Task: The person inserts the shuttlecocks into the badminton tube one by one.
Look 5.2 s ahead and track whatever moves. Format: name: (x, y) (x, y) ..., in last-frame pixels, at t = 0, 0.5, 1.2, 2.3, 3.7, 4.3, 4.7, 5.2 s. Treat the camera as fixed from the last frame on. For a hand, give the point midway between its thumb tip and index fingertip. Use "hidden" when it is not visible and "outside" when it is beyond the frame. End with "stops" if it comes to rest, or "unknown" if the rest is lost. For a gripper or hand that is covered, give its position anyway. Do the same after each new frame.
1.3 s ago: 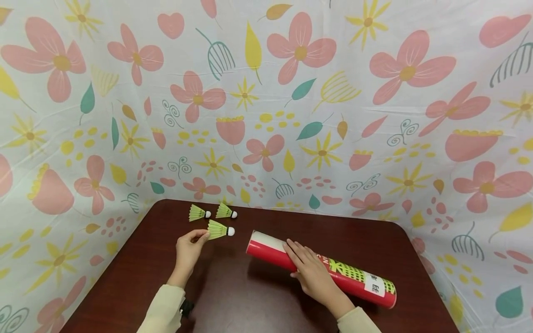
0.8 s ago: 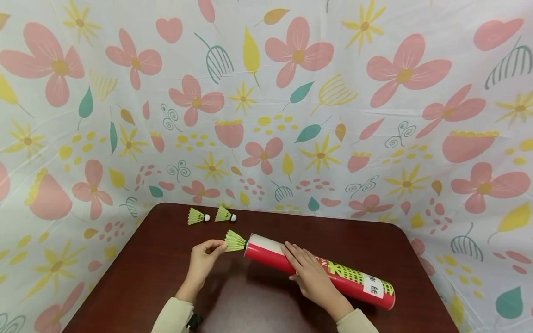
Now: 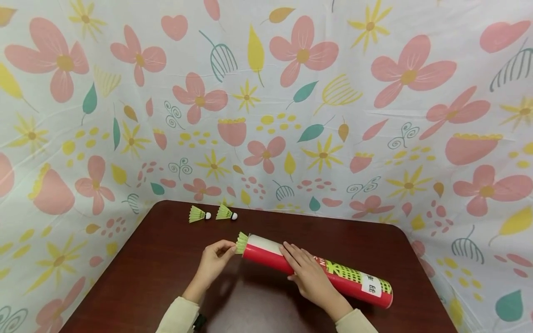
left hand: (245, 249) (246, 249) (248, 249) (252, 252) (218, 223) (195, 215) (197, 215) (202, 223)

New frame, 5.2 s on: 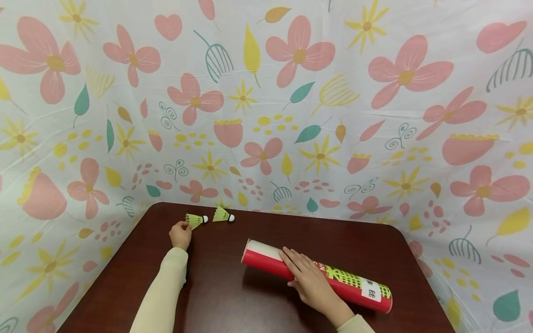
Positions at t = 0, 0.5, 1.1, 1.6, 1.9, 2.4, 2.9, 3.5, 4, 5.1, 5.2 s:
yellow shuttlecock: (196, 221) (196, 223) (199, 224) (208, 227) (221, 232) (234, 242) (239, 245) (239, 246) (241, 247) hidden hidden
left hand: (198, 225) (197, 226) (199, 227) (208, 232) (219, 237) (233, 247) (242, 251) (242, 252) (245, 253) (252, 256) (250, 255)

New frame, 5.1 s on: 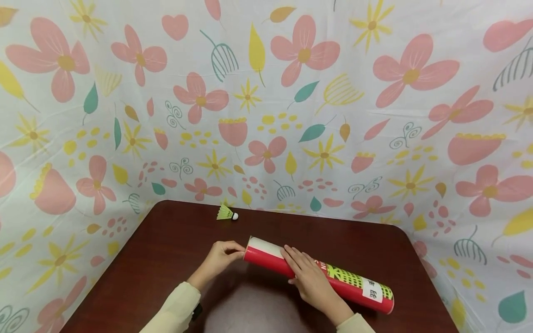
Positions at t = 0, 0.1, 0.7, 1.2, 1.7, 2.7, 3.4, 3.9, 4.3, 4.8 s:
yellow shuttlecock: (227, 214) (227, 214) (227, 214) (227, 214) (227, 214) (231, 221) (234, 223) (235, 229) (237, 234) (245, 239)
left hand: (255, 254) (254, 253) (236, 232) (228, 223) (224, 216) (231, 224) (234, 226) (233, 231) (234, 237) (247, 244)

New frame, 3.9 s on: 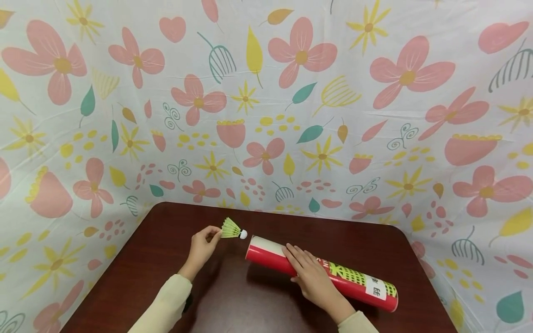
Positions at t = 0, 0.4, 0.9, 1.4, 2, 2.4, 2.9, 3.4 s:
yellow shuttlecock: (233, 230) (235, 236) (243, 240) (245, 241) (246, 243) (247, 242) hidden hidden
left hand: (231, 233) (232, 239) (245, 246) (247, 246) (250, 248) (254, 249) (255, 250) (248, 248)

